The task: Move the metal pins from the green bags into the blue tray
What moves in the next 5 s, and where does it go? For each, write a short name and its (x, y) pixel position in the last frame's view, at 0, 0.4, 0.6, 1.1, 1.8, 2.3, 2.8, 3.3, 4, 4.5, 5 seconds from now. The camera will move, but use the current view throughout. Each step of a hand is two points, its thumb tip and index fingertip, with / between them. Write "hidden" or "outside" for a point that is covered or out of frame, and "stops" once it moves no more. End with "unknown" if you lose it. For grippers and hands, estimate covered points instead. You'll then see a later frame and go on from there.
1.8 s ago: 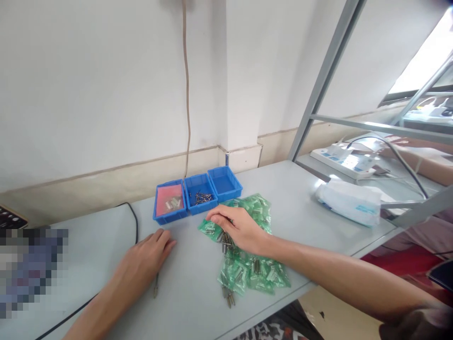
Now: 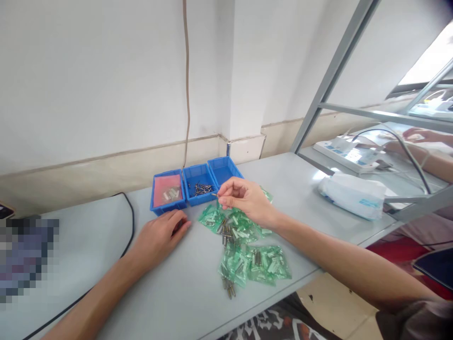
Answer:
thin metal pin: (215, 195) (220, 191) (221, 186) (222, 198) (222, 186) (219, 193) (216, 195) (221, 188) (219, 185) (222, 185) (225, 184)
right hand: (219, 200)/(222, 196) (222, 192)/(223, 201) (224, 193)/(224, 195) (219, 202)/(224, 200) (224, 189)/(221, 195) (220, 196)/(222, 195) (220, 202)/(224, 198) (225, 192)/(223, 198) (222, 192)/(225, 189) (225, 189)/(225, 191) (226, 189)/(226, 192)

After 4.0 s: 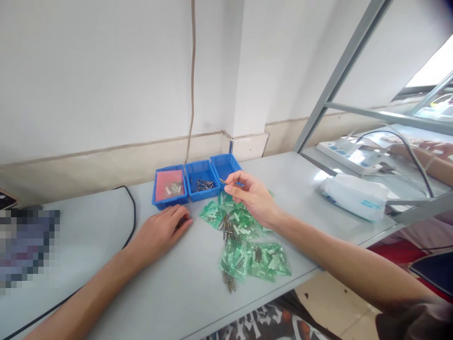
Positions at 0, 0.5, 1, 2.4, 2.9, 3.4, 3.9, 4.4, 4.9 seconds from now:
thin metal pin: (222, 180) (225, 180) (229, 179) (218, 199) (220, 184) hidden hidden hidden hidden
right hand: (226, 187)/(228, 184) (229, 184)/(228, 187) (229, 185)/(230, 188) (220, 206)/(222, 203) (227, 185)/(226, 186) (227, 192)/(218, 186) (221, 203)/(211, 190) (214, 238)/(220, 229) (218, 228)/(217, 229)

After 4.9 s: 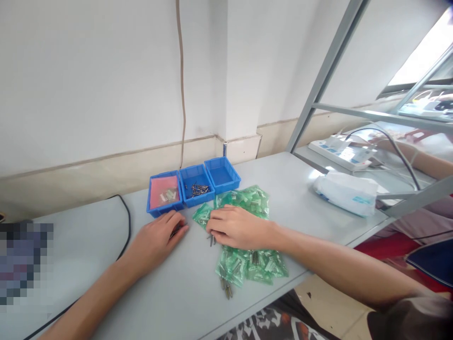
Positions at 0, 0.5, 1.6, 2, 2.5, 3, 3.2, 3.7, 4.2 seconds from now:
thin metal pin: hidden hidden (211, 216) (214, 209) (211, 204) (210, 209) (215, 210) (213, 203) (212, 203)
right hand: (214, 233)/(212, 234) (213, 231)/(211, 234) (213, 215)/(213, 217) (221, 203)/(213, 213) (216, 204)/(209, 205) (213, 211)/(214, 211) (218, 211)/(221, 210) (220, 202)/(211, 204) (219, 204)/(211, 203)

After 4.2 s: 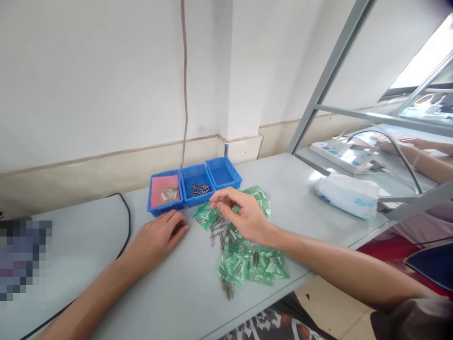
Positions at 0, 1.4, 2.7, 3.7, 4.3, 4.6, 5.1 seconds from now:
right hand: (220, 204)/(212, 202) (219, 201)/(213, 203) (216, 204)/(220, 216) (215, 204)/(216, 212) (217, 203)/(211, 207) stops

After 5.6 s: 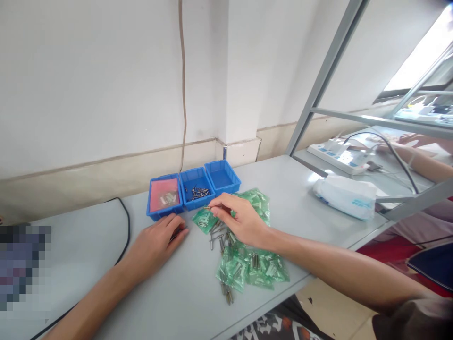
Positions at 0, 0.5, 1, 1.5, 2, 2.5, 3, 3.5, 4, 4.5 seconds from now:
thin metal pin: (208, 208) (209, 208) (208, 209) (208, 212) (210, 208) (213, 197) (211, 212) (209, 218) (209, 212) (209, 205)
right hand: (214, 208)/(210, 211) (215, 207)/(210, 211) (215, 208)/(210, 211) (213, 211)/(207, 212) (215, 206)/(213, 211) (215, 200)/(213, 206) (209, 216)/(216, 214) (208, 222)/(219, 220) (207, 218)/(214, 218) (210, 209)/(208, 216)

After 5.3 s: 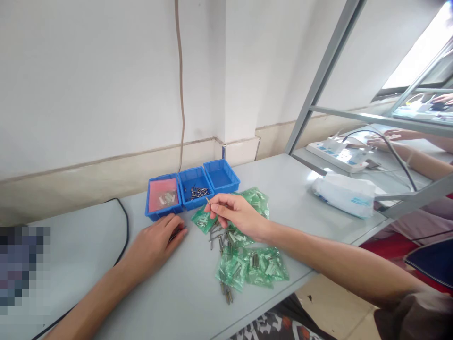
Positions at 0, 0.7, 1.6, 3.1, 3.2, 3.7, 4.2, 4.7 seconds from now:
thin metal pin: (208, 201) (205, 207) (204, 210) (209, 198) stops
right hand: (210, 205)/(208, 212) (207, 213)/(210, 215) (206, 216)/(208, 217) (212, 203)/(213, 208) stops

